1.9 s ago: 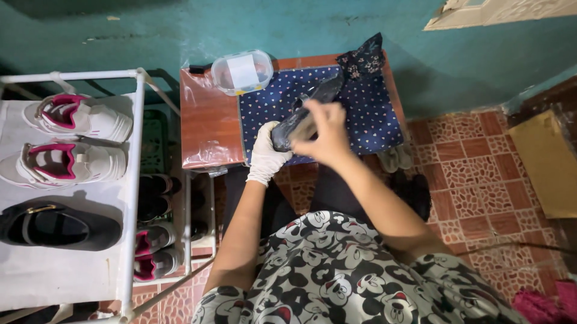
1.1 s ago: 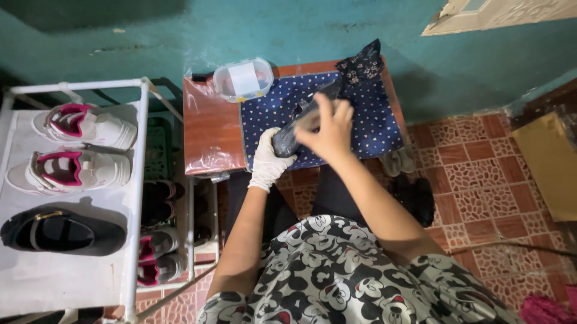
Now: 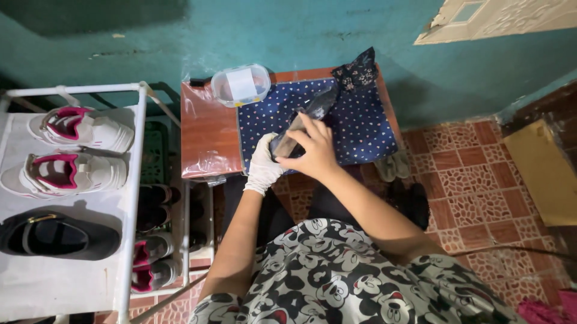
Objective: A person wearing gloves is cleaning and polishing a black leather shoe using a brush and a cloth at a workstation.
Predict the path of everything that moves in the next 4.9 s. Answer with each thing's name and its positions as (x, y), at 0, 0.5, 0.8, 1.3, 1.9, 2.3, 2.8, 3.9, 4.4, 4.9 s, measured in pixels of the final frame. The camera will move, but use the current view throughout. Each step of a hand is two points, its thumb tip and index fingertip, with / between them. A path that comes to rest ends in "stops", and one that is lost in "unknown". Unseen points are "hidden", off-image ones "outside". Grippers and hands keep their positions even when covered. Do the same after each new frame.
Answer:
black leather shoe: (307, 114) (300, 121) (299, 121) (302, 118) (300, 118) (298, 120) (299, 119) (297, 133) stops
wooden shoe brush: (291, 137) (308, 118) (311, 122) (291, 145) (291, 147) (302, 135) (296, 136) (310, 133) (334, 106) (322, 115)
right hand: (277, 159)/(287, 135) (292, 135)/(307, 115) (298, 140)/(311, 120) (279, 167)/(286, 146) (282, 163)/(291, 143) (292, 154)/(302, 135) (282, 155)/(292, 135) (297, 151)/(309, 121) (322, 119)/(343, 93) (313, 134)/(323, 94)

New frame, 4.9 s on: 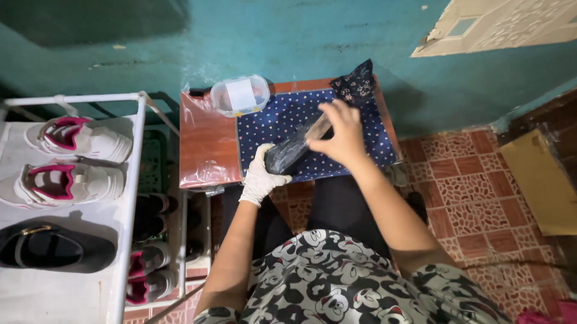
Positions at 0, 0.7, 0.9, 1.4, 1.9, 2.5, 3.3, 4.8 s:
black leather shoe: (297, 147) (296, 146) (308, 132) (294, 146) (301, 142) (306, 148) (305, 149) (300, 146)
wooden shoe brush: (319, 128) (319, 129) (288, 162) (304, 143) (312, 149) (321, 151) (334, 140) (327, 151)
left hand: (291, 177)/(275, 148) (290, 177)/(275, 148) (292, 175)/(277, 146) (292, 178)/(278, 147) (305, 170)/(283, 144) (317, 171)/(305, 155) (321, 163)/(296, 141) (320, 172)/(290, 128)
right hand: (311, 146)/(321, 108) (305, 148)/(322, 115) (278, 183)/(284, 142) (293, 158)/(310, 118) (301, 171)/(320, 123) (306, 176)/(338, 125) (316, 161)/(346, 116) (312, 174)/(337, 126)

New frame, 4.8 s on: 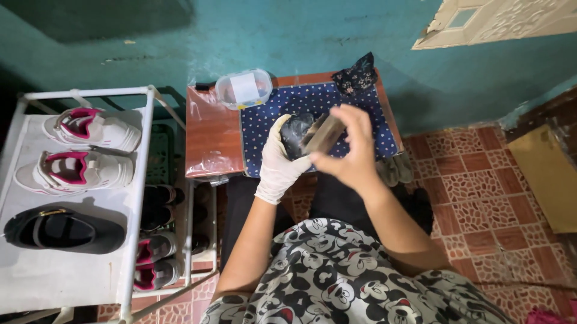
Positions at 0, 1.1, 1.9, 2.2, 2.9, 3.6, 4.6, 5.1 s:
black leather shoe: (298, 133) (307, 136) (309, 133) (307, 134) (314, 146) (293, 138) (292, 149) (292, 146)
wooden shoe brush: (324, 136) (319, 144) (324, 144) (321, 150) (340, 130) (318, 144) (315, 132) (323, 122)
left hand: (318, 157)/(288, 116) (331, 164)/(313, 118) (337, 169)/(322, 123) (338, 170)/(323, 123) (335, 171)/(318, 125) (312, 160)/(279, 123) (292, 169)/(275, 126) (297, 175)/(283, 130)
right hand: (310, 158)/(333, 112) (303, 173)/(322, 131) (307, 167)/(325, 127) (307, 176)/(322, 136) (325, 146)/(349, 105) (299, 167)/(328, 122) (305, 144)/(327, 108) (308, 124)/(336, 103)

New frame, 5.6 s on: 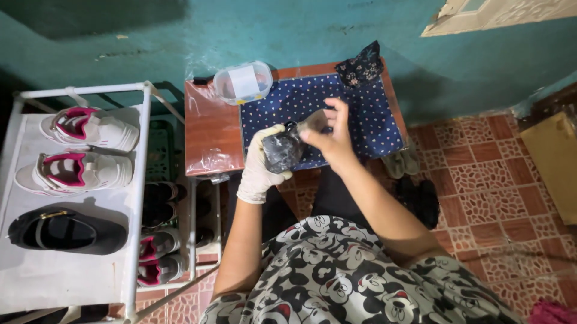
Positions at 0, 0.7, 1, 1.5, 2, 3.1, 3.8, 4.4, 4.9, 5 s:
wooden shoe brush: (313, 123) (312, 128) (311, 132) (317, 123) (320, 120) (311, 126) (312, 125) (304, 127) (322, 115) (309, 125)
left hand: (291, 176)/(273, 124) (282, 161)/(257, 119) (283, 160)/(252, 120) (274, 165)/(256, 127) (275, 165)/(260, 128) (281, 161)/(265, 129) (281, 161)/(265, 130) (283, 164)/(268, 129) stops
right hand: (301, 134)/(329, 102) (299, 142)/(324, 107) (298, 148)/(322, 108) (299, 136)/(327, 103) (307, 130)/(330, 101) (299, 143)/(317, 105) (298, 139)/(316, 102) (292, 147)/(304, 104) (310, 126)/(328, 97) (298, 142)/(311, 103)

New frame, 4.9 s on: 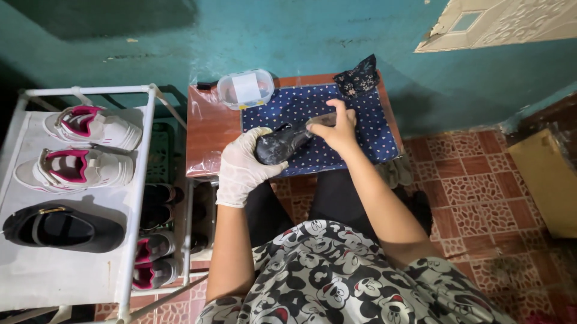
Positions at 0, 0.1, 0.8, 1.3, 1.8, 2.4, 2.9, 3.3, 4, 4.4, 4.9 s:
black leather shoe: (288, 141) (282, 143) (284, 141) (287, 140) (279, 140) (281, 137) (286, 137) (287, 134) (293, 122) stops
wooden shoe brush: (322, 121) (309, 130) (311, 124) (320, 116) (306, 133) (313, 131) (311, 127) (308, 132) (317, 112) (312, 123) (321, 121)
left hand: (285, 165)/(272, 133) (285, 166)/(272, 133) (284, 166)/(273, 133) (283, 168)/(273, 132) (279, 162)/(266, 132) (285, 159)/(264, 128) (304, 150)/(268, 119) (298, 154)/(270, 116) (297, 144)/(273, 102) (297, 148)/(274, 106) (294, 150)/(270, 108)
right hand: (310, 131)/(328, 104) (298, 146)/(312, 109) (298, 137)/(315, 105) (307, 123)/(325, 98) (293, 149)/(312, 114) (300, 143)/(319, 121) (305, 140)/(320, 117) (303, 139)/(318, 120) (311, 112)/(320, 101) (305, 131)/(323, 115) (308, 127)/(327, 113)

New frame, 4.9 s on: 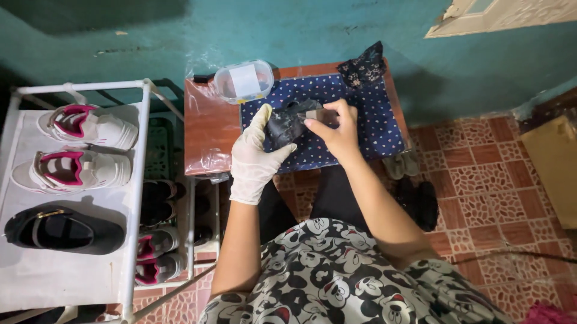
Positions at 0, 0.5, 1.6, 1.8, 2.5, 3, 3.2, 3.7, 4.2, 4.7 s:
black leather shoe: (292, 122) (290, 123) (295, 129) (296, 130) (296, 131) (296, 135) (299, 133) (299, 134) (298, 135) (295, 131)
wooden shoe brush: (322, 117) (312, 129) (331, 117) (333, 116) (330, 114) (321, 116) (335, 111) (326, 113) (323, 117) (322, 118)
left hand: (293, 150)/(266, 106) (294, 149)/(266, 108) (295, 154)/(266, 110) (296, 154)/(266, 111) (296, 158)/(270, 113) (301, 160)/(278, 113) (299, 161)/(276, 114) (302, 160)/(281, 114) (303, 160)/(280, 113) (298, 154)/(272, 111)
right hand: (308, 124)/(328, 107) (300, 146)/(323, 120) (317, 120)/(335, 110) (319, 122)/(336, 109) (320, 119)/(339, 104) (310, 121)/(323, 106) (323, 110)/(335, 102) (315, 114)/(327, 104) (312, 124)/(325, 109) (312, 126)/(325, 111)

